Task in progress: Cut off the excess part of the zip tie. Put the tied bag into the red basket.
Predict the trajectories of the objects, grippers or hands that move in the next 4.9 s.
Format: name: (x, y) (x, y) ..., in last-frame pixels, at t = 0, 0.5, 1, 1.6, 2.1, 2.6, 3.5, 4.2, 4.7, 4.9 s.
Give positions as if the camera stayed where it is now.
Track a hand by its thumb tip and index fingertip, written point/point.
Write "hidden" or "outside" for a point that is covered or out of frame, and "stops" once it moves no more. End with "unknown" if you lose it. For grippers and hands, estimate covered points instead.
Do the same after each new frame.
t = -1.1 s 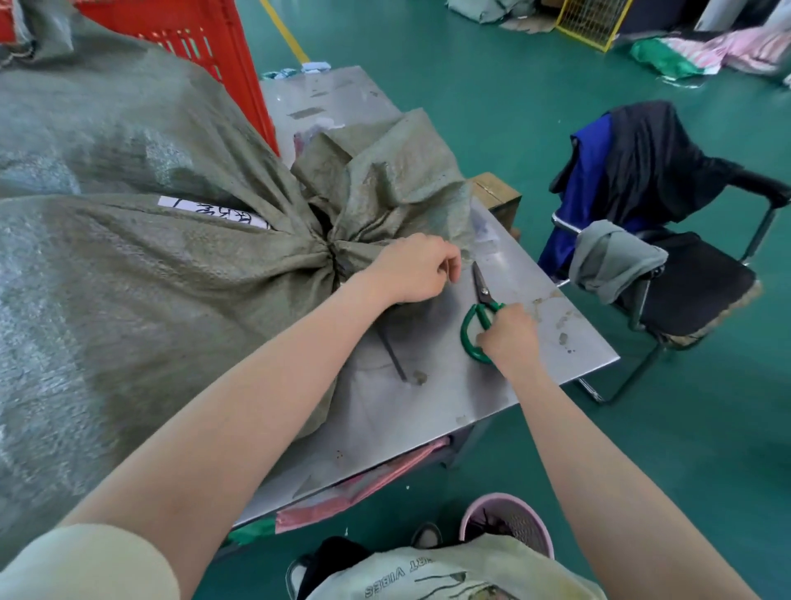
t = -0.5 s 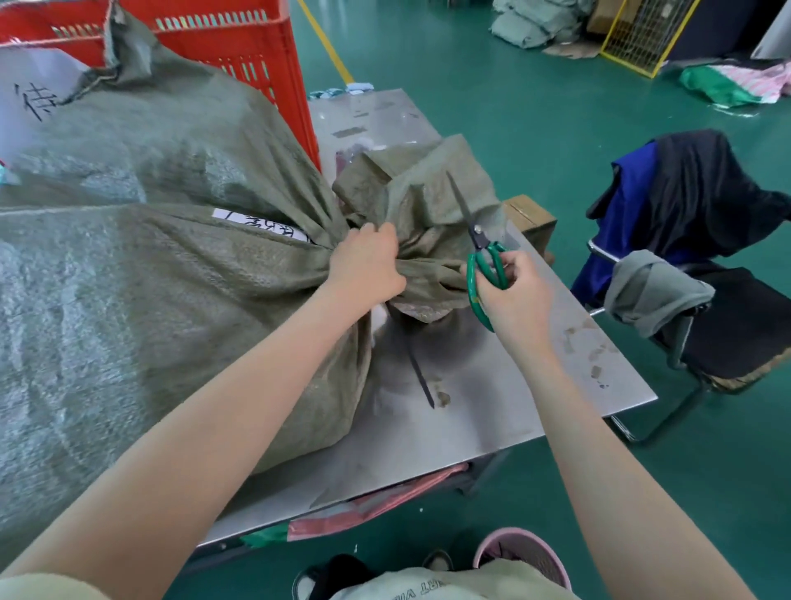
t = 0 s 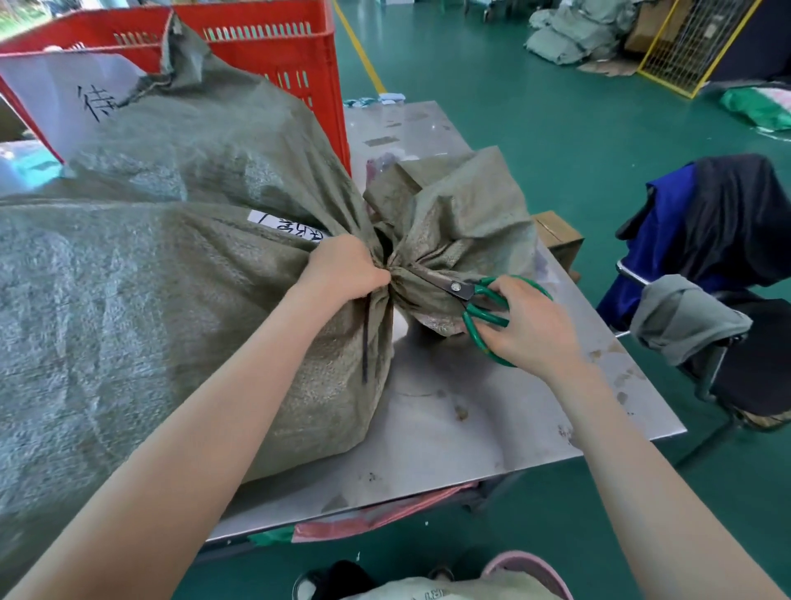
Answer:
green-handled scissors: (472, 297) (448, 278) (439, 284) (507, 275) (569, 361) (558, 355) (549, 376) (549, 376) hidden hidden
grey-green woven sack: (210, 285) (206, 285) (206, 285) (206, 285) (206, 285) (206, 285) (204, 291) (149, 259) (109, 244) (116, 246)
black zip tie tail: (366, 336) (340, 308) (337, 314) (368, 319) (530, 407) (518, 378) (518, 378) (518, 378) hidden hidden
left hand: (384, 273)/(369, 282) (376, 260)/(367, 279) (374, 257)/(370, 275) (429, 252)/(421, 281) (525, 369)/(528, 371) (517, 355)/(515, 341) (330, 246)/(345, 233) (89, 89)/(41, 45) (66, 125)/outside (46, 108)/(13, 88)
right hand: (468, 314)/(485, 296) (450, 288)/(459, 260) (433, 293)/(458, 271) (504, 285)/(528, 294) (560, 365)/(573, 383) (559, 361)/(560, 372) (349, 252)/(374, 276) (131, 58)/(159, 99) (49, 117)/(130, 51) (53, 203)/(129, 89)

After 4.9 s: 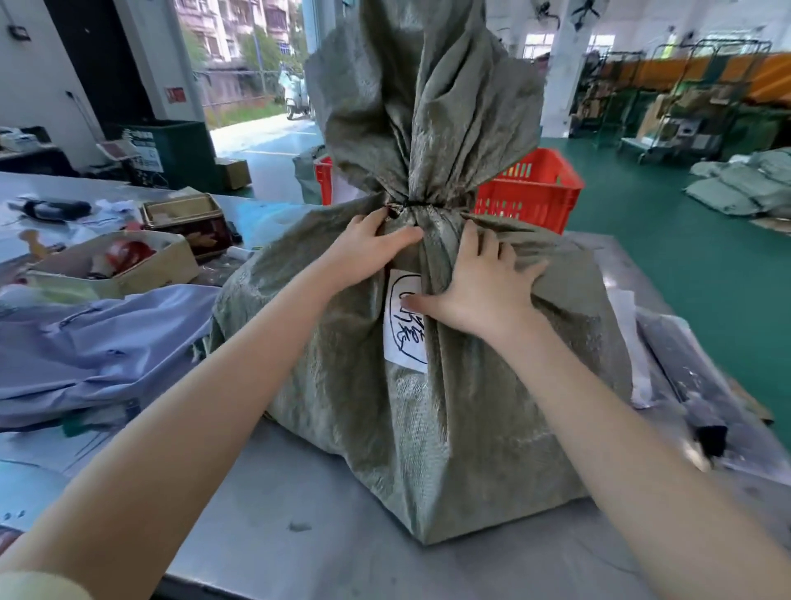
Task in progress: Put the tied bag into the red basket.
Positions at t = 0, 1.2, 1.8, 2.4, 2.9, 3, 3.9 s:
grey-green woven sack: (418, 332) (415, 165) (461, 10) (460, 30) (453, 94) (452, 99) (452, 151)
left hand: (423, 230)/(388, 205) outside/(402, 15) outside outside (445, 52)/(446, 23) (446, 59)/(449, 29) (442, 165)/(424, 164)
right hand: (403, 294)/(471, 223) outside outside outside (485, 14)/outside (488, 21)/outside (456, 149)/(461, 152)

